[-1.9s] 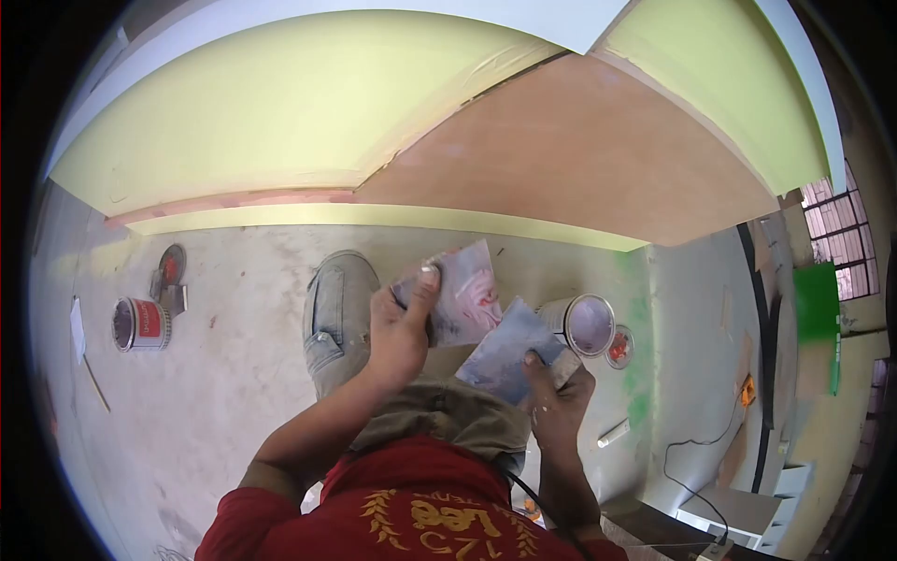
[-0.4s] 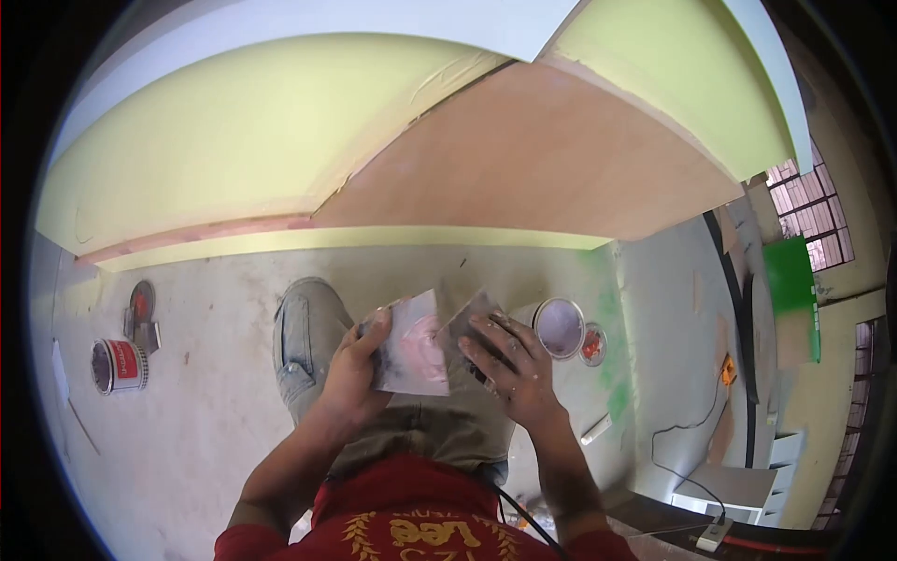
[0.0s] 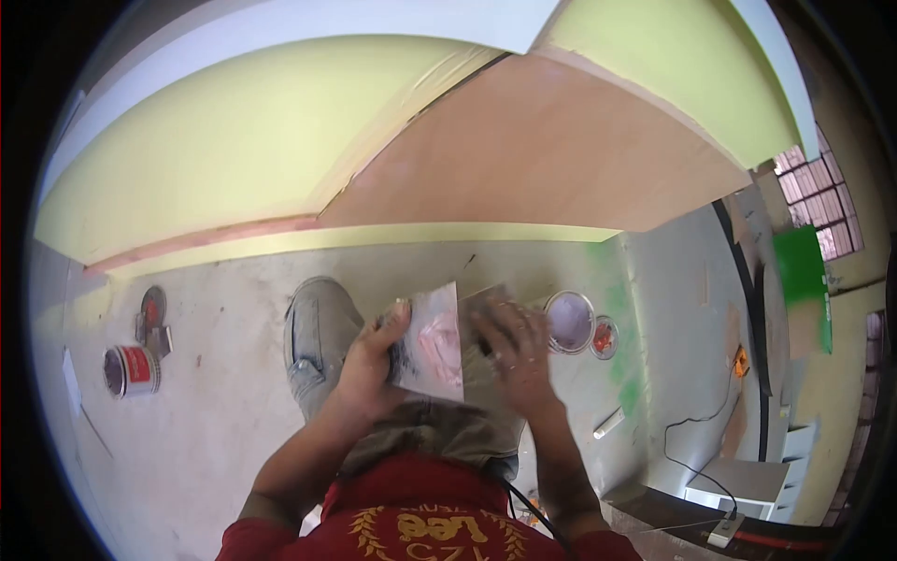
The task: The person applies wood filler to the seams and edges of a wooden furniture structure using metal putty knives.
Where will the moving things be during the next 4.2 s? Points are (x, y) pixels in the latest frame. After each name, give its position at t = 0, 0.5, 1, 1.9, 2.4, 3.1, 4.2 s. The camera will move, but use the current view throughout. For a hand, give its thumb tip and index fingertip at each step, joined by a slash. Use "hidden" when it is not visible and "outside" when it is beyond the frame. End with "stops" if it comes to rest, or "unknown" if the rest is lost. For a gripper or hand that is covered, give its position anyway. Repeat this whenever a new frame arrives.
metal putty knife with pink smears: (426, 344) (434, 342) (419, 347) (401, 342) (404, 329) (428, 350) (396, 335)
dark steel putty knife: (488, 318) (499, 342) (490, 341) (473, 326) (522, 331) (484, 358) (471, 327)
left hand: (400, 304)/(428, 302) (429, 325)/(448, 318) (392, 306)/(426, 306) (375, 309)/(403, 297) (373, 297)/(400, 291) (409, 322)/(433, 323) (367, 301)/(396, 295)
right hand: (491, 349)/(489, 320) (513, 345)/(512, 350) (495, 385)/(468, 358) (478, 374)/(459, 345) (505, 351)/(506, 321) (485, 396)/(480, 369) (471, 371)/(449, 344)

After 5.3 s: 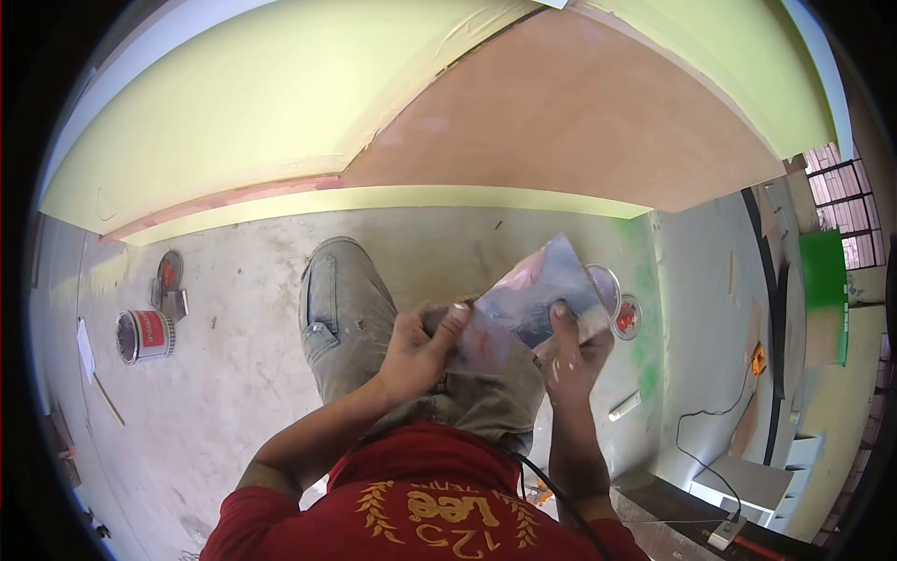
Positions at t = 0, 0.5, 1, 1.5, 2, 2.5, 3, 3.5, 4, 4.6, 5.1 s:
metal putty knife with pink smears: (474, 342) (440, 302) (423, 287) (411, 277) (462, 319) (418, 294) (444, 258) (449, 274) (406, 289) (407, 290) (415, 290)
dark steel putty knife: (545, 296) (527, 308) (494, 298) (547, 300) (538, 304) (518, 295) (492, 336) (578, 307) (674, 35) (622, 24) (620, 32)
left hand: (460, 304)/(475, 310) (417, 268)/(442, 268) (391, 251)/(421, 246) (376, 246)/(402, 242) (457, 304)/(474, 295) (380, 259)/(421, 254) (417, 297)/(433, 260) (430, 309)/(439, 284) (371, 275)/(402, 270) (370, 278)/(400, 272) (382, 275)/(408, 270)
right hand: (551, 314)/(553, 296) (532, 346)/(501, 320) (502, 344)/(486, 311) (537, 321)/(544, 294) (544, 322)/(546, 319) (525, 334)/(501, 305) (506, 370)/(520, 331) (620, 311)/(612, 280) (713, 74)/(695, 37) (662, 60)/(641, 22) (650, 71)/(632, 25)

